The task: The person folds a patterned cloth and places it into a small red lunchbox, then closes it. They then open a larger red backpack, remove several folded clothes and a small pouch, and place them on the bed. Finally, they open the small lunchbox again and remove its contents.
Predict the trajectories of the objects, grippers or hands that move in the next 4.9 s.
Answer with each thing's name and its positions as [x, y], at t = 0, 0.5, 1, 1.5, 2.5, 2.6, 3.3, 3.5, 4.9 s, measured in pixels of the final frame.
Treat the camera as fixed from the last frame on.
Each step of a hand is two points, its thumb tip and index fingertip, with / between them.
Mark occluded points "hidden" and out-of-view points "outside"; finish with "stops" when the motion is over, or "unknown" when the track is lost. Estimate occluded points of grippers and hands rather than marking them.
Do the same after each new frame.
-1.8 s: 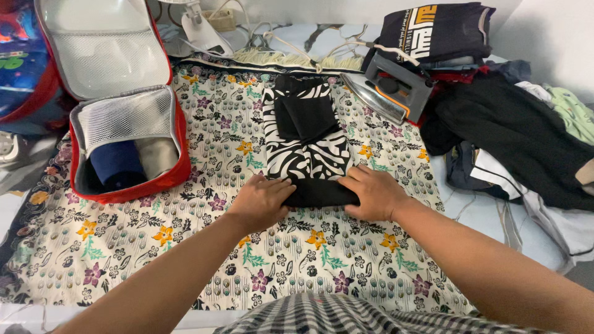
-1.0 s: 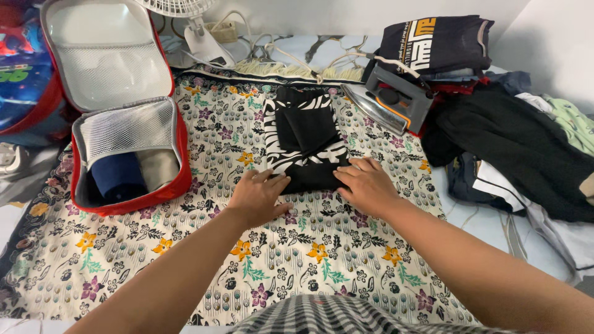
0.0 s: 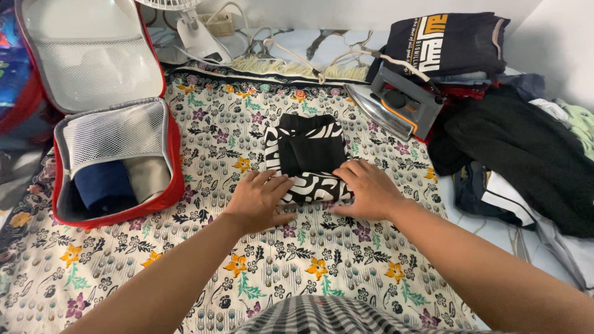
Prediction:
black and white patterned garment: [307, 161] [307, 172] [305, 171] [304, 201] [253, 230] [245, 220] [128, 196] [144, 194] [148, 204]
small red Cars lunchbox: [115, 144] [115, 144] [115, 144] [115, 144] [115, 144] [115, 144] [106, 149] [112, 144] [77, 140]
left hand: [293, 215]/[289, 180] [290, 177]/[281, 179] [292, 204]/[290, 178] [295, 190]/[282, 173] [182, 194]/[170, 181] [137, 194]/[123, 175] [112, 141]/[116, 140] [122, 151]/[118, 141] [99, 154]/[90, 154]
right hand: [334, 212]/[338, 175] [326, 176]/[343, 177] [321, 200]/[322, 173] [315, 185]/[319, 179] [252, 232]/[256, 225] [247, 217]/[251, 218] [136, 181]/[134, 197] [146, 194]/[159, 195] [124, 160]/[126, 164]

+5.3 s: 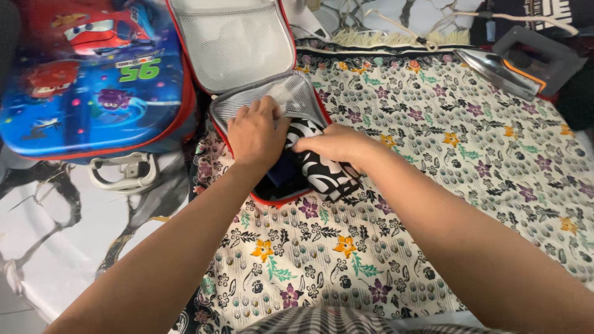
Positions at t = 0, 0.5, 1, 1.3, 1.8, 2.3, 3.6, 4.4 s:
black and white patterned garment: [320, 165] [314, 162] [342, 161] hidden hidden hidden [375, 117] hidden
small red Cars lunchbox: [271, 122] [278, 122] [286, 122] [296, 129] [286, 123] [290, 126] [321, 125] [331, 123]
left hand: [287, 120]/[276, 116] [310, 127]/[302, 130] [323, 120]/[314, 124] [323, 121]/[313, 127] [324, 122]/[320, 120] [331, 133]/[316, 102] [159, 39]/[120, 36] [292, 142]/[260, 121]
right hand: [301, 148]/[316, 156] [311, 128]/[318, 129] [327, 119]/[356, 116] [325, 169]/[321, 133] [315, 147]/[316, 142] [335, 161]/[330, 136] [408, 152]/[399, 140] [381, 150]/[409, 110]

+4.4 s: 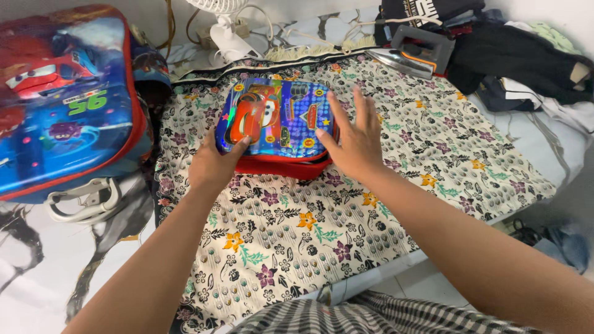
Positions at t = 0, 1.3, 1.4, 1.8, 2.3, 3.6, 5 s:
small red Cars lunchbox: [277, 122] [286, 120] [286, 121] [287, 120] [282, 114] [292, 114] [292, 107]
left hand: [246, 144]/[215, 135] [306, 182]/[318, 174] [301, 171]/[309, 168] [309, 123]/[300, 102] [310, 120]/[290, 106] [337, 114]/[315, 98] [297, 106]/[272, 87]
right hand: [320, 133]/[332, 96] [340, 150]/[332, 159] [335, 169]/[331, 166] [313, 176]/[322, 191] [325, 171]/[339, 178] [341, 101]/[352, 104] [357, 127]/[364, 130]

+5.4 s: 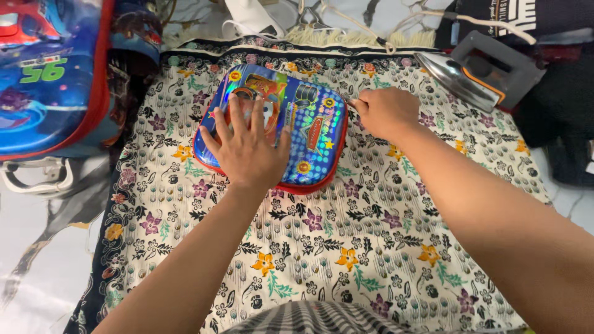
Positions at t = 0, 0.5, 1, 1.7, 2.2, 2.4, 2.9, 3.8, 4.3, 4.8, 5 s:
small red Cars lunchbox: [273, 127] [277, 126] [280, 154] [274, 141] [279, 131] [274, 132] [288, 164] outside outside outside outside
left hand: [286, 132]/[258, 101] [271, 106]/[223, 74] [286, 137]/[250, 111] [289, 140]/[249, 113] [295, 136]/[251, 112] [293, 136]/[248, 111] [219, 165]/[180, 169] outside outside outside outside
right hand: [355, 103]/[366, 110] [351, 159]/[355, 173] [311, 216]/[328, 216] [350, 116]/[364, 119] [344, 82]/[354, 86] [333, 71]/[327, 76] [338, 117]/[345, 146] [33, 172]/[50, 185] [34, 185]/[50, 190] [91, 184]/[106, 183] [91, 176]/[110, 180]

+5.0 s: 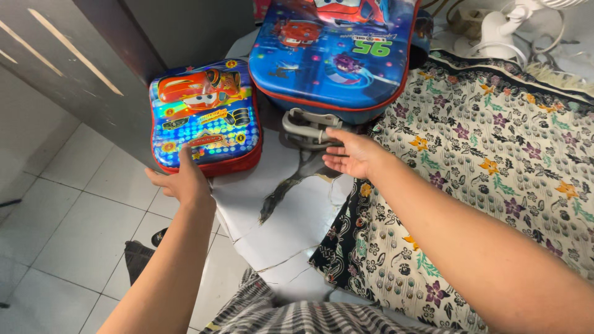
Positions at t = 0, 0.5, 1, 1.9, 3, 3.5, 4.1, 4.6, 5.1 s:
small red Cars lunchbox: [206, 116] [204, 117] [190, 105] [235, 98] stops
large blue and red Cars trolley backpack: [334, 51] [335, 50] [415, 65] [449, 115] outside outside outside outside outside
left hand: [188, 148]/[148, 172] [195, 150]/[149, 163] [216, 144]/[168, 160] [350, 87]/[375, 102] [481, 140]/[477, 139] outside/[558, 170] [478, 123]/[482, 105] [477, 119]/[487, 110] [478, 117]/[467, 114]
right hand: [330, 131]/[330, 140] [333, 115]/[337, 125] [511, 124]/[503, 132] [575, 184]/[539, 199] outside outside outside outside outside

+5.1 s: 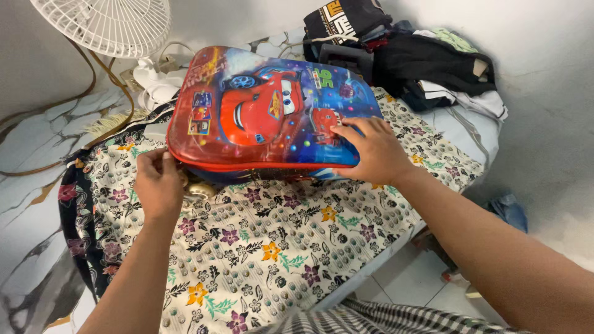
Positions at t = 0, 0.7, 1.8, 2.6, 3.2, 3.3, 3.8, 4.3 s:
large blue and red Cars trolley backpack: [274, 116] [275, 120] [270, 126] [278, 123] [263, 130] [262, 128] [251, 126] [257, 126]
left hand: [168, 154]/[165, 155] [162, 154]/[161, 153] [174, 190]/[175, 186] [178, 186]/[176, 186] [177, 199]/[177, 184] [155, 197]/[161, 180] [153, 162]/[160, 138] [155, 160]/[161, 136]
right hand: [336, 174]/[334, 130] [344, 171]/[338, 136] [357, 165]/[348, 132] [245, 197]/[247, 197] [185, 176]/[182, 191] [180, 173]/[176, 192] [181, 191]/[202, 199] [256, 185]/[273, 196]

